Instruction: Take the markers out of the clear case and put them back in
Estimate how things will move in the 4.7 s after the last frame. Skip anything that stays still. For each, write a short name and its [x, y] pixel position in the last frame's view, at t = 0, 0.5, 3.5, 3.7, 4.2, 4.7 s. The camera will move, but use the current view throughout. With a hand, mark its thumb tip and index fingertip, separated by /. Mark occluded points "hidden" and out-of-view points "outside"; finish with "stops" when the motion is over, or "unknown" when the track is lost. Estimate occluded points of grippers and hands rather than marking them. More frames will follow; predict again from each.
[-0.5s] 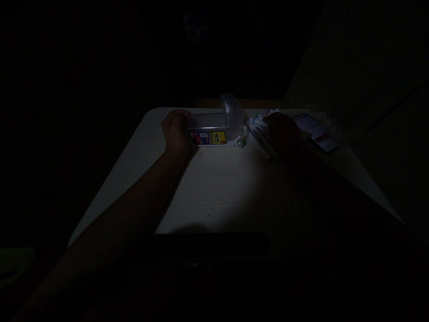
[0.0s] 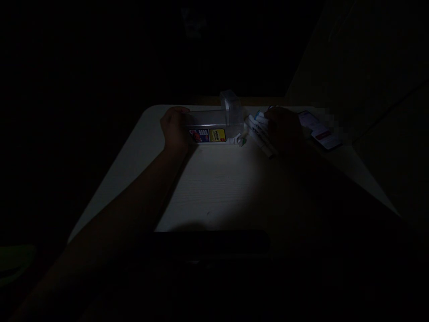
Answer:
white marker with green tip: hidden [237, 140] [252, 124] [251, 126] [257, 123] [260, 121]
right hand: [270, 121]/[258, 116] [239, 146]/[237, 142] [257, 126]/[266, 124] [264, 128]/[260, 125] [264, 127]/[266, 123] [269, 127]/[263, 121]

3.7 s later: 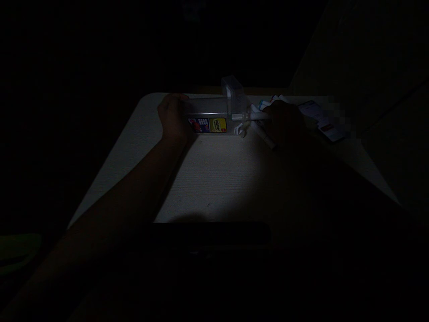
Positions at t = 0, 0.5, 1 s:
white marker with green tip: [253, 116] [259, 113] [263, 111]

